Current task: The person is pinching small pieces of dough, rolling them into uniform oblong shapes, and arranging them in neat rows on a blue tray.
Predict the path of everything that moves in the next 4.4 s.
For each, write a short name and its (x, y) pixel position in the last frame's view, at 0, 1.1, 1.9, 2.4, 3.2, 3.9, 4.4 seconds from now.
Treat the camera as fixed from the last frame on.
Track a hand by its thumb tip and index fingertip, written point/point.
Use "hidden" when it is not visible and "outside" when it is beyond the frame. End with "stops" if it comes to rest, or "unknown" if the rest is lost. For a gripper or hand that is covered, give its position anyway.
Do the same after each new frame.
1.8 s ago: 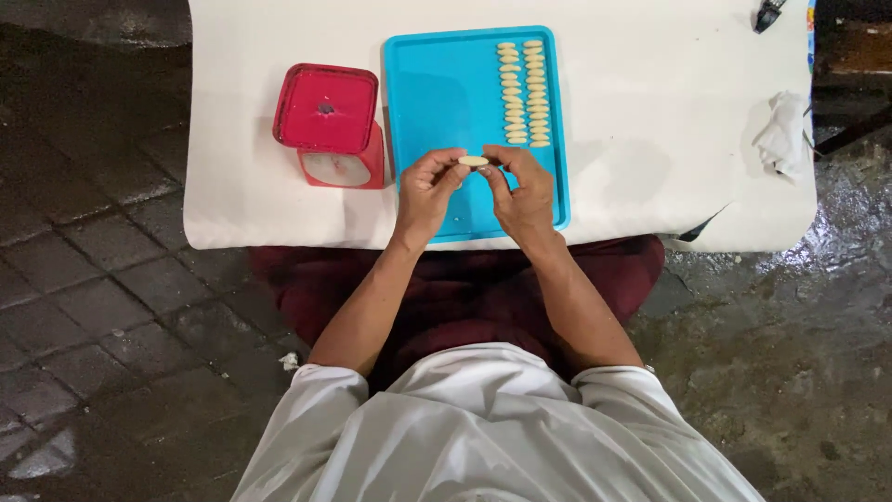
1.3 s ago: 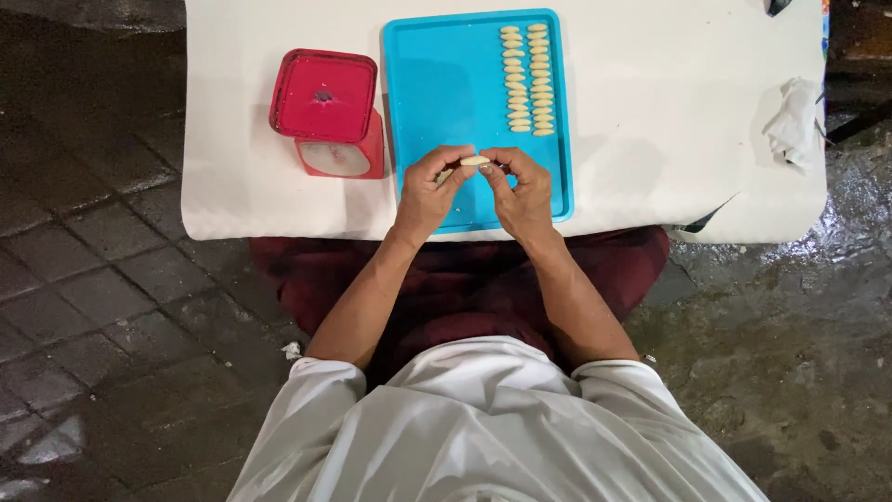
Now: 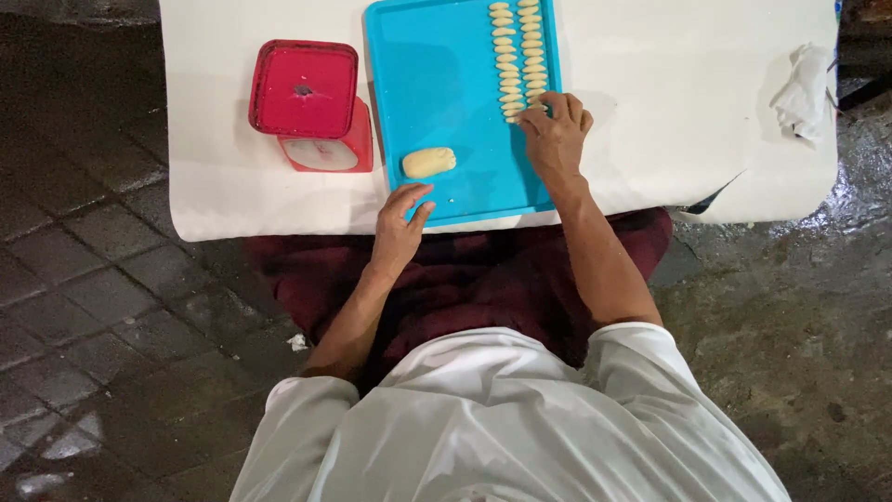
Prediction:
small pinch of dough: hidden hidden (468, 151) (473, 156) (482, 164) (374, 155) (323, 103)
left hand: (433, 201)/(432, 183) (447, 157)/(442, 139) (454, 155)/(445, 141) (452, 153)/(444, 139) (476, 172)/(477, 153) (378, 151)/(374, 142) (324, 105)/(318, 89)
right hand: (519, 118)/(519, 118) (458, 150)/(451, 136) (474, 150)/(464, 147) (468, 159)/(461, 151) (484, 164)/(481, 163) (459, 168)/(463, 147) (469, 156)/(461, 144)

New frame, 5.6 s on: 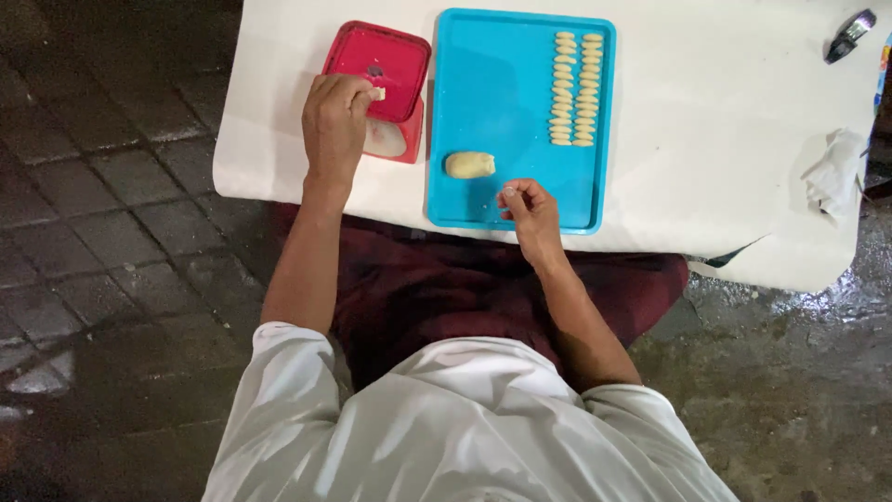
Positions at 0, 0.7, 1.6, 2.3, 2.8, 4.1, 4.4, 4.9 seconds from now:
small pinch of dough: (378, 93) (377, 88) (476, 192) (497, 208) (501, 207) (497, 204) (497, 205) (488, 219)
left hand: (372, 93)/(369, 97) (386, 93)/(377, 86) (480, 195)/(473, 183) (489, 211)/(494, 205) (496, 202)/(508, 192) (497, 202)/(487, 198) (492, 207)/(499, 193) (489, 211)/(485, 222)
right hand: (506, 191)/(504, 191) (522, 195)/(517, 197) (500, 205)/(496, 198) (501, 206)/(500, 200) (513, 201)/(494, 202) (509, 198)/(498, 195) (496, 207)/(485, 212) (482, 226)/(478, 210)

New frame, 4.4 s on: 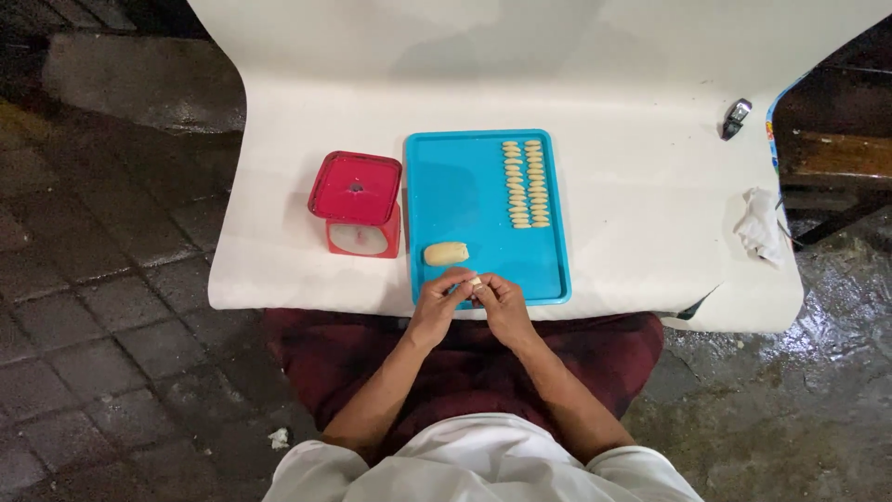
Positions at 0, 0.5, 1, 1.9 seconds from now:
left hand: (472, 284)/(476, 271) (469, 288)/(467, 298) (472, 292)/(477, 292) (464, 291)/(473, 301)
right hand: (474, 283)/(466, 289) (464, 301)/(459, 286) (477, 290)/(485, 276) (469, 302)/(475, 282)

